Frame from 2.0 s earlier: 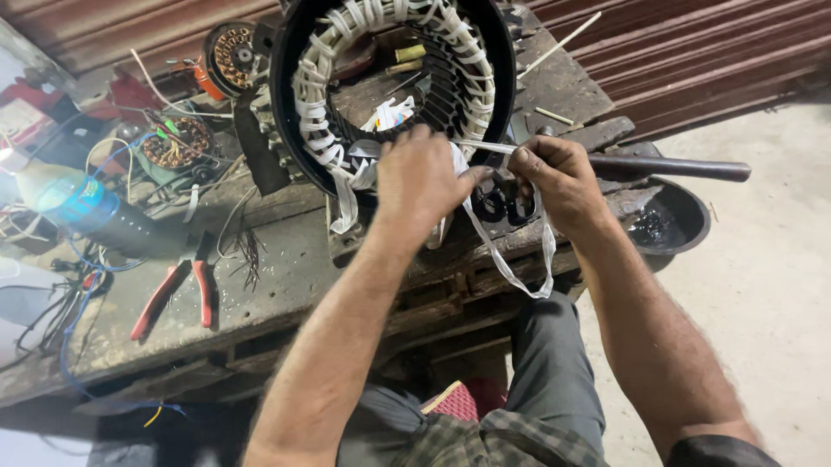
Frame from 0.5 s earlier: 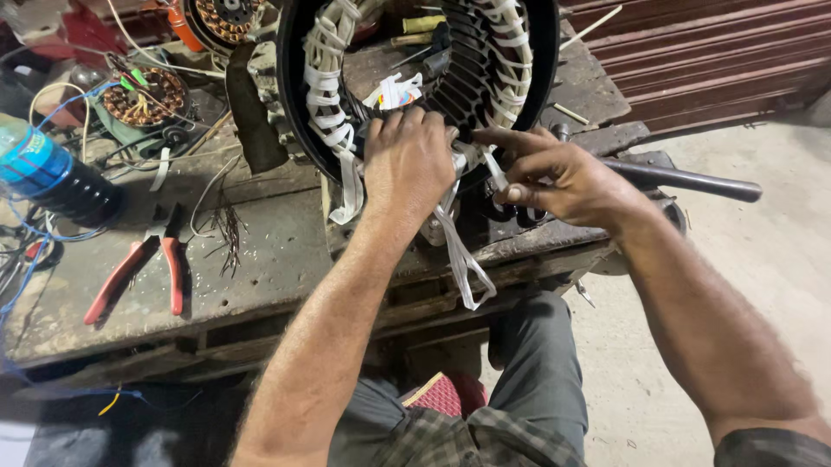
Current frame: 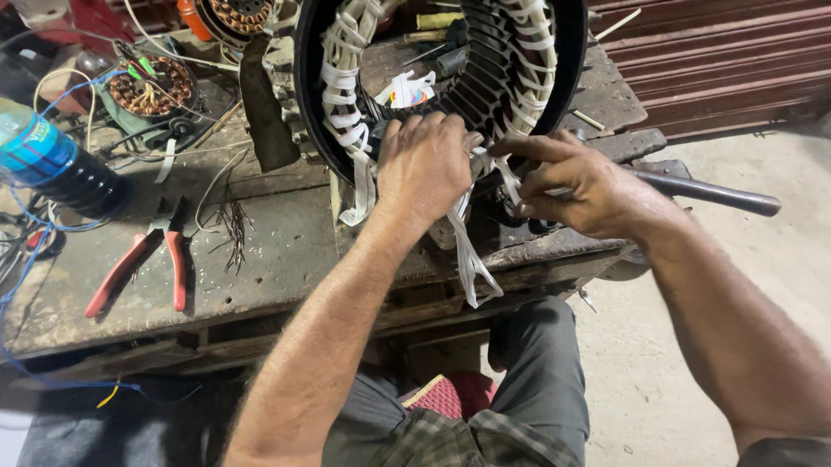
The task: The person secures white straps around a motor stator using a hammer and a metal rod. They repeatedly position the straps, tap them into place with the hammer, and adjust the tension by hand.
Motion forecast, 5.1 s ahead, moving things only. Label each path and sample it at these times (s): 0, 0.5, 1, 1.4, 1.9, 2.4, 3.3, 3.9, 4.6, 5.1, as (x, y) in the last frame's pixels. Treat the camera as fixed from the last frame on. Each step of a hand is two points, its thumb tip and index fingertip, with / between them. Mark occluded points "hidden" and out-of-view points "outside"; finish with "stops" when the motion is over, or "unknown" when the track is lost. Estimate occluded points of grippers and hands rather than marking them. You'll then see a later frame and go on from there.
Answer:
ball-peen hammer with dark handle: (666, 184) (666, 184) (666, 184) (666, 184) (666, 184) (666, 184) (618, 187) (612, 99) (633, 112) (687, 168)
long white binding strap: (470, 263) (469, 255) (472, 259) (493, 272) (507, 244) (482, 241) (464, 228) (464, 225) (457, 227) (467, 227)
left hand: (473, 133)/(455, 142) (480, 175)/(467, 197) (484, 218)/(470, 238) (521, 218)/(517, 228) (549, 264)/(552, 268) (478, 120)/(482, 144) (508, 272)/(497, 266) (501, 280)/(496, 276) (502, 281)/(497, 279) (505, 277)/(506, 269)
right hand: (522, 218)/(524, 210) (513, 203)/(522, 185) (505, 166)/(526, 182) (536, 141)/(547, 142) (513, 155)/(502, 147) (585, 141)/(595, 132) (548, 164)/(542, 132) (530, 119)/(524, 72) (550, 114)/(535, 85) (634, 151)/(639, 110)

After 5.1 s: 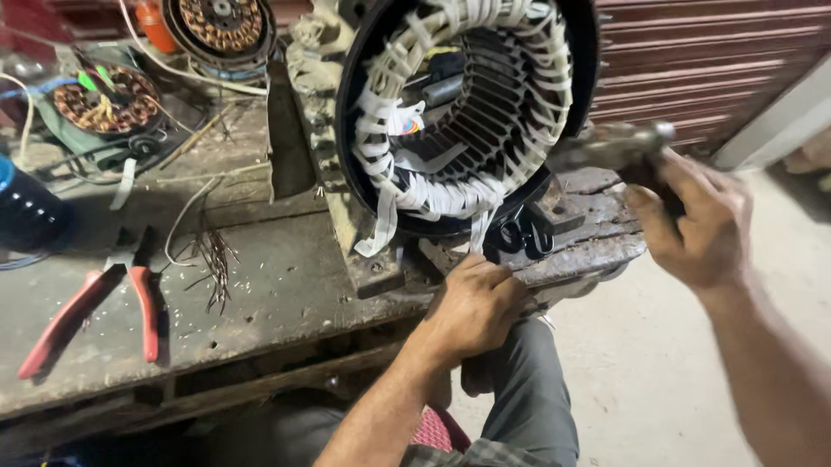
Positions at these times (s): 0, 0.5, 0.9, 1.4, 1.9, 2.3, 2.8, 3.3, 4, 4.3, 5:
ball-peen hammer with dark handle: (675, 195) (648, 227) (635, 232) stops
long white binding strap: (478, 250) (543, 258) (505, 250) (523, 301) (554, 306) (528, 308) (522, 295) (526, 289) (294, 375) (299, 294) (367, 269)
left hand: (518, 299)/(520, 291) (573, 337)/(563, 329) (568, 336)/(560, 315) (462, 162)/(467, 160) (539, 143)/(516, 142) (489, 157)/(455, 161) (518, 150)/(451, 167) (536, 181)/(534, 195) (254, 349)/(244, 344) (481, 174)/(446, 175) (524, 238)/(514, 241)
right hand: (637, 179)/(640, 143) (600, 185)/(607, 188) (504, 226)/(513, 214) (544, 180)/(534, 192) (542, 180)/(533, 185) (547, 183)/(538, 193) (538, 182)/(531, 195) (531, 194)/(527, 201) (493, 239)/(495, 225) (497, 236)/(497, 219) (503, 203)/(500, 171)

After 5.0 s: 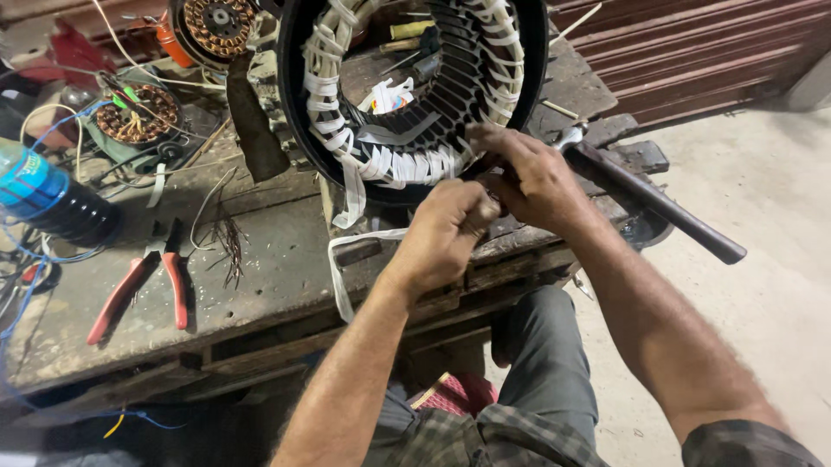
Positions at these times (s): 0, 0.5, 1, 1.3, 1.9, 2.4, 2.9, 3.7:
ball-peen hammer with dark handle: (649, 196) (649, 196) (655, 197) (653, 202) (584, 214) (574, 127) (560, 151) (611, 214)
long white binding strap: (340, 253) (342, 247) (346, 259) (386, 281) (458, 208) stops
left hand: (493, 212)/(484, 215) (538, 232)/(515, 241) (561, 219)/(551, 226) (509, 235)/(500, 240) (501, 247)/(499, 240) (498, 252)/(494, 246) (502, 252)/(490, 248) (490, 257)/(490, 247)
right hand: (482, 178)/(474, 147) (461, 158)/(455, 129) (598, 172)/(617, 154) (616, 179)/(624, 153) (524, 202)/(525, 157) (515, 141)/(509, 87) (510, 164)/(513, 129) (579, 209)/(579, 162)

